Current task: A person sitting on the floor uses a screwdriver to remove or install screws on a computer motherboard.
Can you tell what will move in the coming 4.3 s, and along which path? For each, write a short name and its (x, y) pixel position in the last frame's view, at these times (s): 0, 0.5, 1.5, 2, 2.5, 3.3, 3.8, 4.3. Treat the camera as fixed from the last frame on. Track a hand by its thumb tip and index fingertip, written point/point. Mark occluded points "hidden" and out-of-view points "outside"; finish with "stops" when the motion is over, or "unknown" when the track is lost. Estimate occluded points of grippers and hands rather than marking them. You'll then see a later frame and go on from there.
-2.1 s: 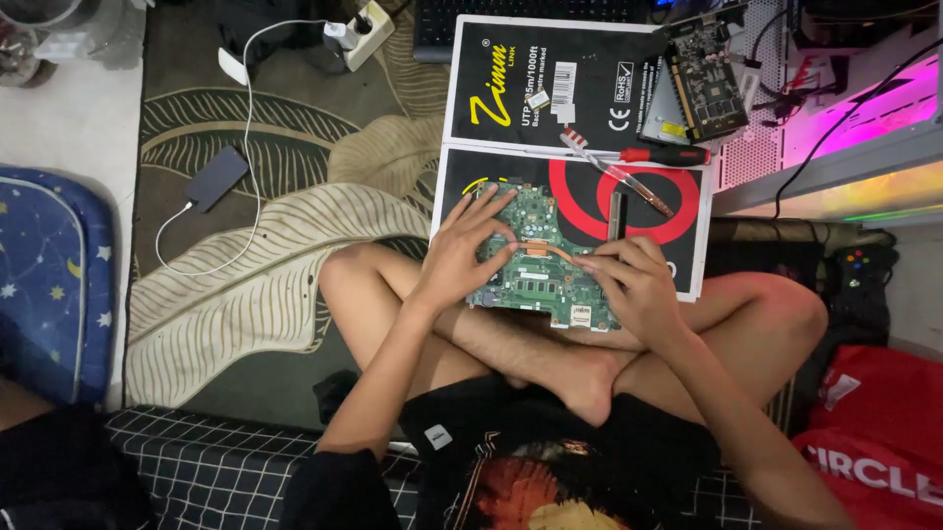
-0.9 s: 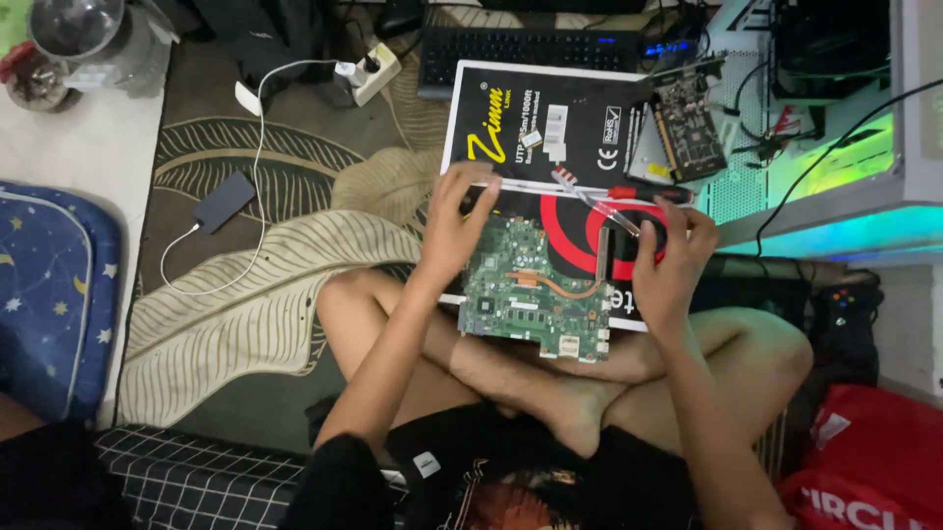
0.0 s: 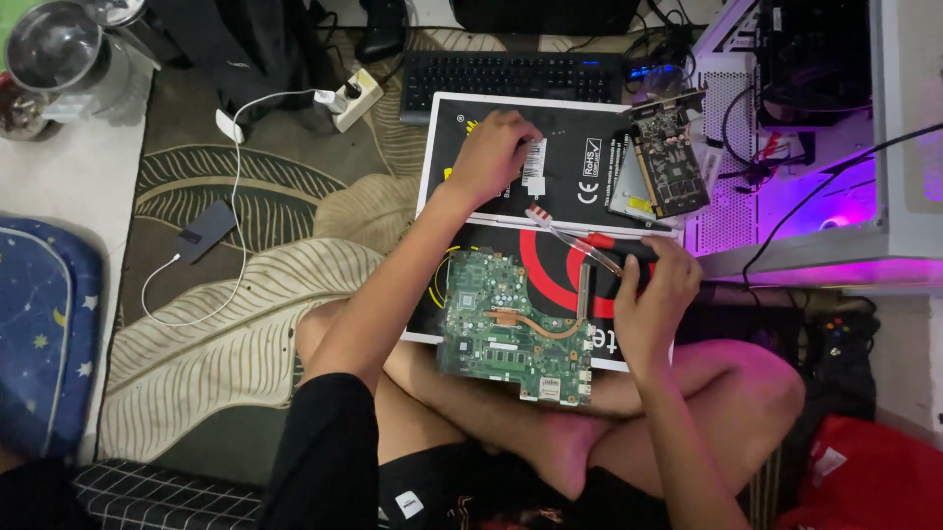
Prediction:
red and black screwdriver: (613, 244) (634, 247) (642, 248) (651, 245) (660, 320) (629, 417) (619, 445) (629, 404)
left hand: (528, 148)/(533, 142) (533, 141)/(537, 136) (549, 133)/(548, 130) (516, 169)/(519, 167) (474, 372)/(491, 364) (509, 384)/(523, 373) (513, 379)/(526, 375) (519, 359)/(540, 347)
right hand: (627, 257)/(640, 239) (653, 261)/(657, 246) (661, 264)/(664, 248) (676, 264)/(666, 251) (718, 338)/(682, 310) (640, 434)/(703, 425) (620, 469)/(637, 464) (631, 420)/(703, 433)

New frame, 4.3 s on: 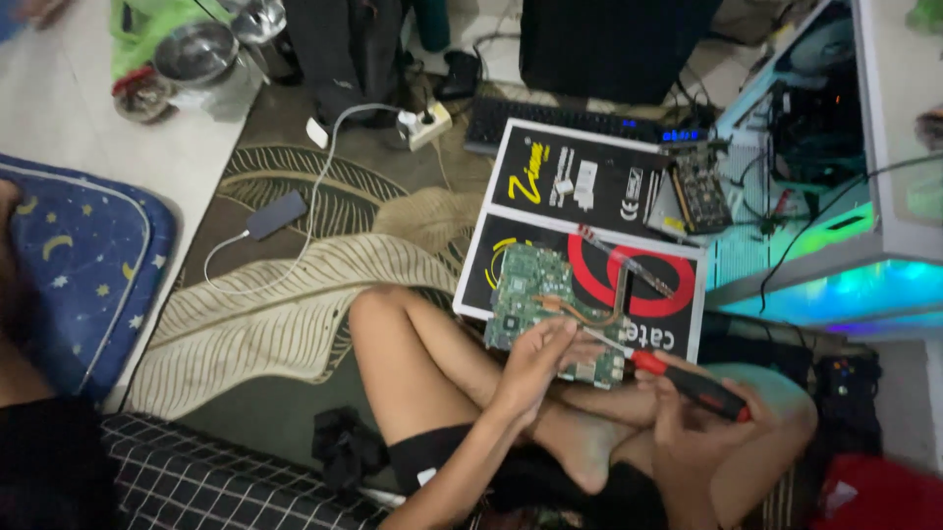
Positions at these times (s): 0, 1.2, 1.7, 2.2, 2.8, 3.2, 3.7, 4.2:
red and black screwdriver: (666, 370) (648, 324) (625, 315) (623, 317) hidden hidden hidden hidden
left hand: (571, 328)/(585, 326) (511, 273)/(508, 261) (537, 291)/(537, 272) (535, 292)/(537, 273) (542, 307)/(541, 292) (541, 305)/(541, 299) (547, 306)/(549, 288) (585, 322)/(585, 279)
right hand: (665, 387)/(731, 388) (651, 336)/(704, 331) (617, 320)/(665, 305) (628, 324)/(670, 310) (573, 295)/(582, 267) (566, 295)/(581, 272) (559, 291)/(600, 272) (584, 290)/(606, 275)

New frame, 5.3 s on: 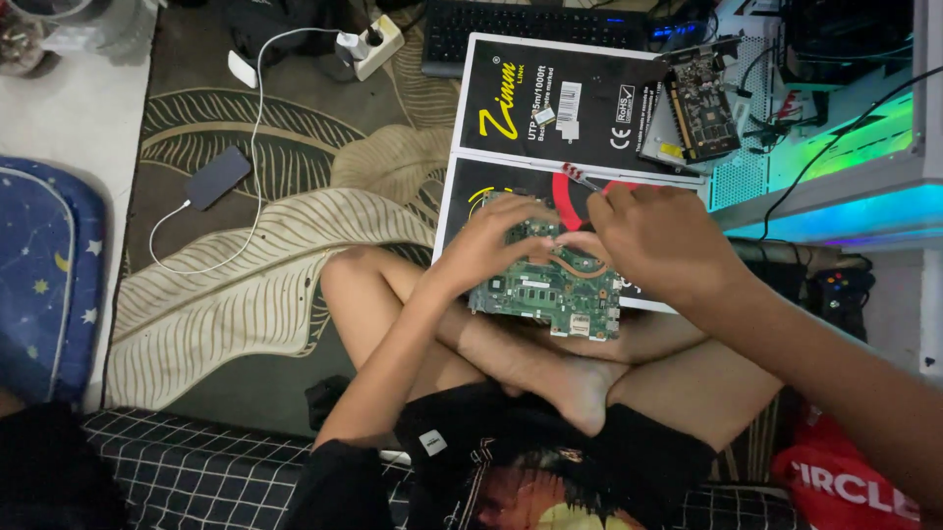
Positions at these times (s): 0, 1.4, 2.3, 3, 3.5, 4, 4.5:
red and black screwdriver: hidden hidden hidden (599, 225) (689, 149) (620, 73) (614, 63)
left hand: (550, 250)/(558, 222) (523, 250)/(515, 246) (520, 250)/(513, 247) (519, 252)/(511, 249) (526, 242)/(518, 238) stops
right hand: (573, 237)/(614, 216) (597, 231)/(573, 230) (585, 239)/(580, 231) (608, 240)/(604, 218) (701, 154)/(689, 153) (609, 79)/(612, 75) (602, 70)/(610, 74)

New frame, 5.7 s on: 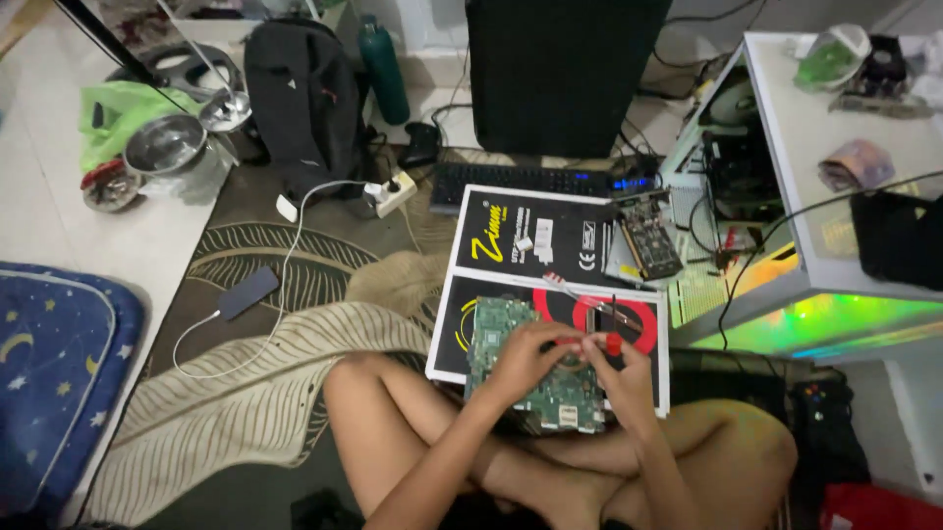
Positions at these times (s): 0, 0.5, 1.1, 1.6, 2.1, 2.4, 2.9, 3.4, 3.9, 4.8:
red and black screwdriver: (613, 347) (620, 351) (622, 356) (619, 355) (621, 354) (620, 353) (606, 389) (607, 455) (604, 454) (602, 443)
left hand: (575, 350)/(582, 336) (583, 346)/(588, 338) (573, 334)/(571, 328) (523, 376)/(526, 372) (550, 401)/(538, 382) (541, 391)/(521, 367) (506, 383)/(496, 368) (515, 395)/(503, 375) (517, 398)/(500, 378) (521, 392)/(509, 373)
right hand: (584, 346)/(585, 343) (595, 348)/(588, 342) (597, 350)/(586, 336) (596, 347)/(584, 340) (598, 346)/(587, 339) (598, 348)/(587, 341) (595, 399)/(607, 381) (607, 470)/(610, 441) (610, 462)/(615, 447) (597, 460)/(598, 428)

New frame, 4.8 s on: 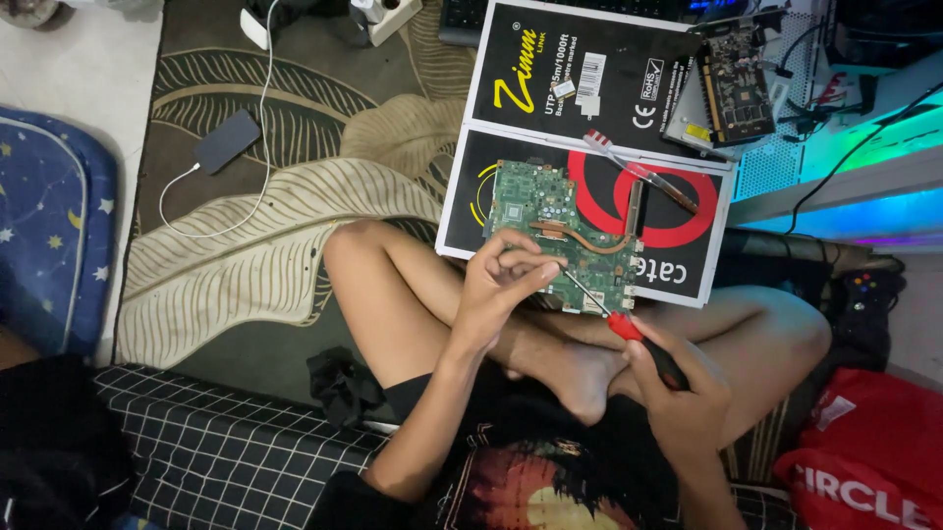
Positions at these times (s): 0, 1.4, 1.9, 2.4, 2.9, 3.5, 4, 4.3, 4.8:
red and black screwdriver: (638, 337) (676, 317) (588, 291) (577, 287) (570, 282) (570, 285) (566, 281) (572, 247) (571, 239)
left hand: (549, 278)/(535, 255) (473, 188)/(485, 184) (508, 205)/(511, 201) (509, 210)/(510, 207) (511, 210)/(511, 211) stops
right hand: (630, 354)/(636, 321) (690, 320)/(678, 304) (568, 286)/(573, 270) (563, 283)/(569, 270) (560, 286)/(566, 270) (565, 291)/(564, 270) (561, 289)/(563, 270) (553, 257)/(557, 243) (547, 244)/(553, 238)

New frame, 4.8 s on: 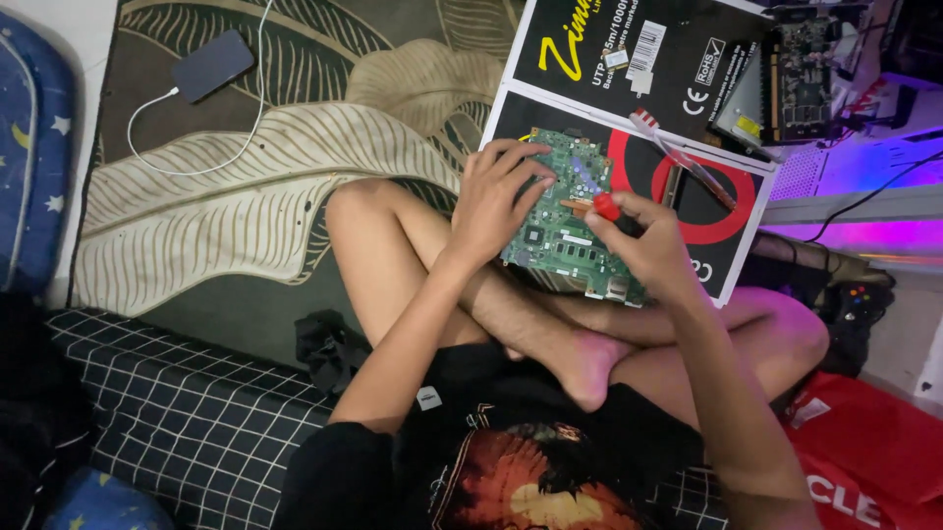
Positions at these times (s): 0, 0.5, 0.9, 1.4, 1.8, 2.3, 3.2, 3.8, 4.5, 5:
red and black screwdriver: (616, 215) (593, 215) (588, 218) (588, 225) (597, 219) (600, 222) (601, 208) (596, 195) (593, 190) (604, 178)
left hand: (551, 180)/(550, 180) (550, 182)/(551, 180) (546, 196)/(551, 178) (546, 191)/(551, 179) (546, 194)/(550, 178) (545, 192)/(550, 177) (541, 189)/(551, 169) stops
right hand: (589, 217)/(594, 210) (579, 223)/(581, 202) (581, 226)/(577, 205) (577, 227)/(576, 212) (587, 229)/(581, 208) (584, 229)/(578, 204) (586, 224)/(580, 200) (584, 208)/(578, 195) (579, 203)/(582, 196) (571, 202)/(577, 185)

